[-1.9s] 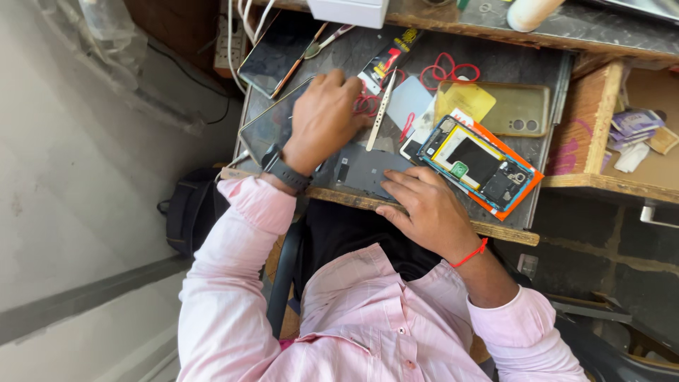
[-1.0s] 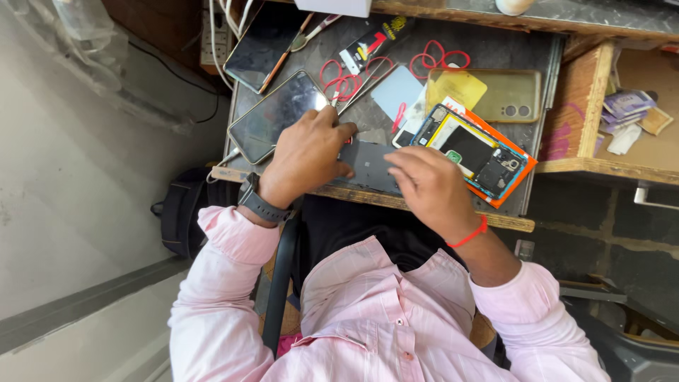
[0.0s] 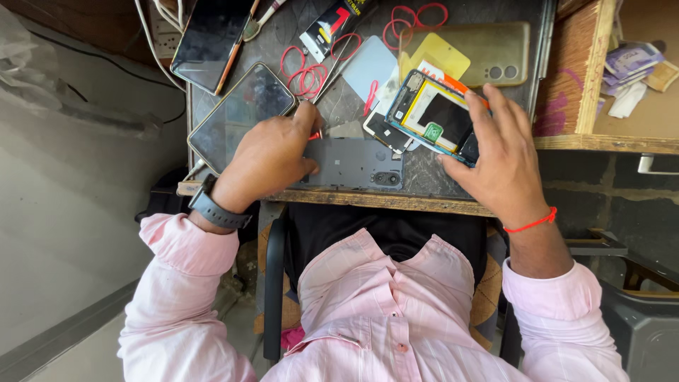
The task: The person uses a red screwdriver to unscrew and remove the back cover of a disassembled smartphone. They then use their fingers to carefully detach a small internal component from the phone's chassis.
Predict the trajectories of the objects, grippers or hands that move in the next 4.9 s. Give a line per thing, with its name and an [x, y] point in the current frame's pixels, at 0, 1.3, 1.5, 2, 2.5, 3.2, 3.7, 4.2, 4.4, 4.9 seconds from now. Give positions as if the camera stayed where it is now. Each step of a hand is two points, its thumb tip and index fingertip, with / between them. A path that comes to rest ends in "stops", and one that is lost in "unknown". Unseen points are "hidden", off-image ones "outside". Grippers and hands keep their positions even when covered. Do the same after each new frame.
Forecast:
red screwdriver: [315, 136] [250, 163] [236, 150] [412, 86] [403, 68] [391, 42] [471, 34] [415, 115] [408, 100] [311, 149]
opened blue smartphone chassis: [440, 120] [482, 109] [497, 92] [452, 170] [465, 171] [464, 182] [462, 182] [452, 180] [450, 172] [441, 160]
gray phone back cover: [352, 164] [327, 148] [310, 150] [341, 151] [341, 151] [341, 151] [341, 151] [341, 151] [341, 151] [318, 165]
orange and white packet: [454, 87] [486, 71] [509, 47] [454, 132] [468, 134] [466, 144] [464, 145] [450, 142] [450, 136] [441, 125]
white-backed phone display panel: [388, 106] [388, 106] [388, 106] [436, 77] [438, 59] [440, 14] [522, 10] [464, 33] stops
light blue film sheet: [369, 68] [369, 68] [369, 68] [369, 68] [374, 41] [503, 46] [503, 46] [430, 51] [424, 65] [424, 65]
translucent yellowed phone case: [470, 55] [470, 55] [470, 55] [473, 35] outside stops
left hand: [315, 167]/[314, 127] [265, 149]/[266, 143] [261, 148]/[258, 137] [414, 93]/[412, 71] [422, 122]/[407, 46] [379, 38]/[383, 35] [465, 20]/[459, 18] [414, 110]/[426, 88] [402, 102]/[416, 73] [307, 159]/[306, 144]
right hand: [440, 156]/[467, 86] [475, 151]/[514, 89] [484, 141]/[540, 77] [464, 207]/[480, 148] [472, 210]/[489, 150] [471, 219]/[487, 161] [472, 216]/[486, 161] [467, 213]/[479, 158] [464, 206]/[473, 150] [459, 188]/[463, 132]

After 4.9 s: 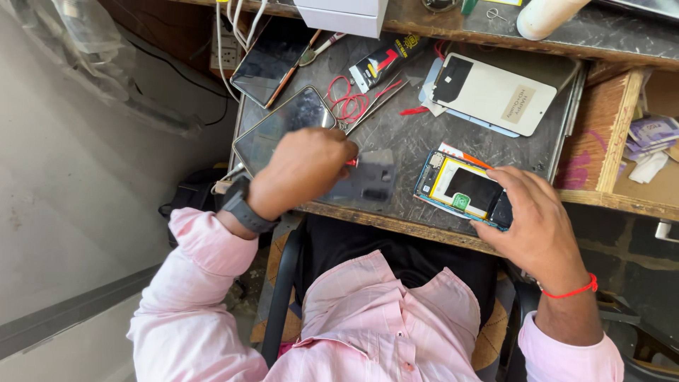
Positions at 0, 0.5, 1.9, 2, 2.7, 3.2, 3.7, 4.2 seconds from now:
red screwdriver: [351, 163] [489, 97] [382, 219] [385, 219] [390, 214] [407, 218] [403, 219] [427, 226]
opened blue smartphone chassis: [468, 192] [441, 186] [465, 149] stops
gray phone back cover: [355, 178] [489, 116] [460, 107] stops
orange and white packet: [472, 161] [441, 155] [474, 138] stops
left hand: [345, 171]/[347, 158] [475, 102]/[477, 90] [396, 227]/[389, 207] [395, 227]/[389, 207] [394, 223]/[383, 200] [411, 225]/[398, 209] [408, 227]/[393, 206] [433, 232]/[416, 222]
right hand: [480, 220]/[492, 170] [458, 217]/[463, 166] [525, 216]/[553, 200] [532, 226]/[557, 210] [456, 241]/[467, 220] [446, 231]/[454, 219] [453, 231]/[461, 224] [450, 223]/[458, 220]

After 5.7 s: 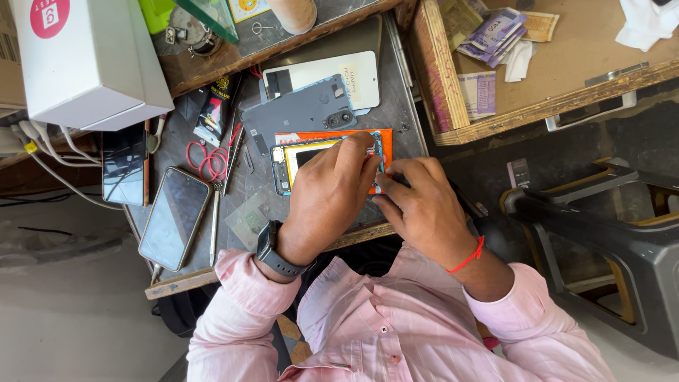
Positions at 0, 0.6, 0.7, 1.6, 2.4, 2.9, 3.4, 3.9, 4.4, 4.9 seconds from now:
red screwdriver: [370, 152] hidden hidden hidden [324, 221] [302, 239] [312, 237] [323, 240] [327, 249] [336, 246]
left hand: [378, 159]/[365, 141] [374, 165]/[401, 121] [373, 175]/[410, 124] [382, 174]/[417, 120] [336, 224]/[323, 181] [318, 239]/[301, 212] [329, 243]/[292, 211] [336, 245]/[302, 214] [344, 251]/[309, 228] [356, 244]/[326, 235]
right hand: [379, 201]/[378, 176] [378, 203]/[379, 180] [379, 202]/[380, 180] [381, 200]/[379, 181] [384, 199]/[376, 179] [389, 198]/[382, 186] [368, 240]/[373, 210] [376, 234]/[374, 220] [382, 229]/[380, 222] [386, 224]/[383, 218]

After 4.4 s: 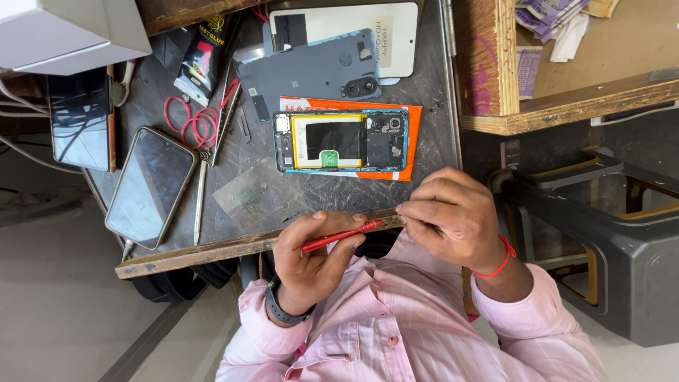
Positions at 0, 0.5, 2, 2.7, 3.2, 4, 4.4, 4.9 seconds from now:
red screwdriver: [342, 236] [357, 239] hidden hidden hidden [251, 173] [210, 229] [183, 293]
opened blue smartphone chassis: [341, 141] [341, 141] [341, 141] [341, 141] [341, 141] [341, 141] [324, 181] [339, 212]
gray phone back cover: [310, 73] [310, 73] [310, 73] [310, 73] [310, 73] [310, 73] [310, 73] [298, 119]
orange and white packet: [350, 105] [350, 105] [350, 105] [350, 105] [350, 105] [350, 105] [331, 123] [319, 165]
left hand: [359, 237]/[324, 212] [375, 232]/[345, 222] [412, 146]/[428, 96] [405, 145]/[444, 87] [393, 143]/[451, 93] [285, 136]/[216, 71] [259, 174]/[218, 141] [273, 184]/[253, 162]
right hand: [402, 215]/[403, 207] [407, 208]/[406, 202] [394, 193]/[400, 162] [394, 192]/[398, 162] [395, 193]/[399, 161] [400, 193]/[401, 163] [353, 193]/[350, 135] [379, 185]/[326, 142]

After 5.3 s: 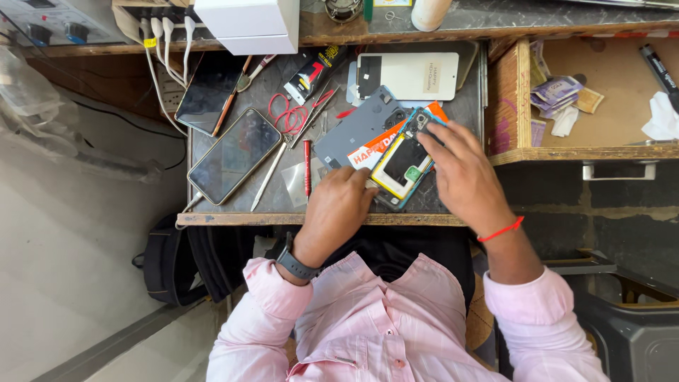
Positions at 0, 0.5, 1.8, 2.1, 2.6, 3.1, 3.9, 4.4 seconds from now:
opened blue smartphone chassis: [407, 157] [418, 153] [447, 162] [441, 168] [435, 173] [431, 175] [433, 174] [419, 176]
orange and white packet: [382, 145] [397, 135] [397, 135] [397, 135] [397, 135] [397, 135] [397, 135] [427, 126]
left hand: [374, 192]/[366, 176] [406, 193]/[383, 161] [401, 192]/[401, 177] [395, 185]/[392, 175] [390, 185]/[388, 181] [388, 187]/[387, 175] [401, 173]/[395, 160] [393, 168]/[387, 169]
right hand: [440, 163]/[418, 133] [432, 154]/[440, 115] [476, 170]/[424, 135] [464, 184]/[416, 148] [451, 187]/[409, 142] [446, 189]/[402, 154] [458, 186]/[411, 155] [428, 196]/[401, 156]

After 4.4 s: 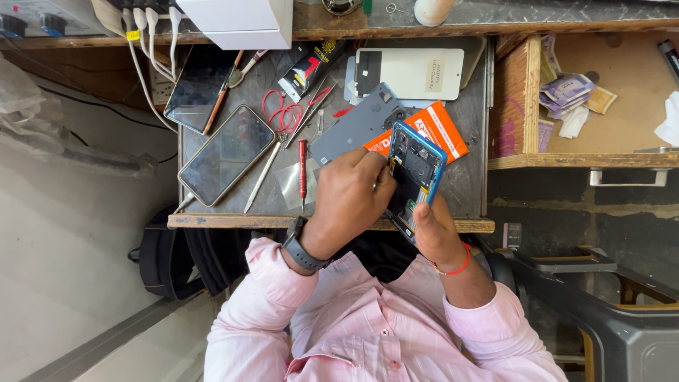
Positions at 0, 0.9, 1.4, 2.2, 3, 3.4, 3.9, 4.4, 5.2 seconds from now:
opened blue smartphone chassis: [414, 180] [410, 173] [422, 174] [409, 187] [408, 190] [409, 192] [398, 195] [399, 189] [401, 185]
left hand: [387, 171]/[381, 171] [376, 167]/[374, 167] [360, 159]/[357, 163] [377, 166]/[377, 168] [377, 174]/[375, 177] [379, 174]/[381, 174] [373, 173]/[367, 175] [370, 168]/[365, 172] [372, 174]/[366, 172]
right hand: [423, 202]/[396, 158] [445, 173]/[391, 164] [461, 171]/[401, 152] [432, 205]/[386, 179] [425, 210]/[385, 175] [431, 212]/[389, 176] [408, 224]/[379, 177] [417, 209]/[380, 173] [434, 190]/[385, 176]

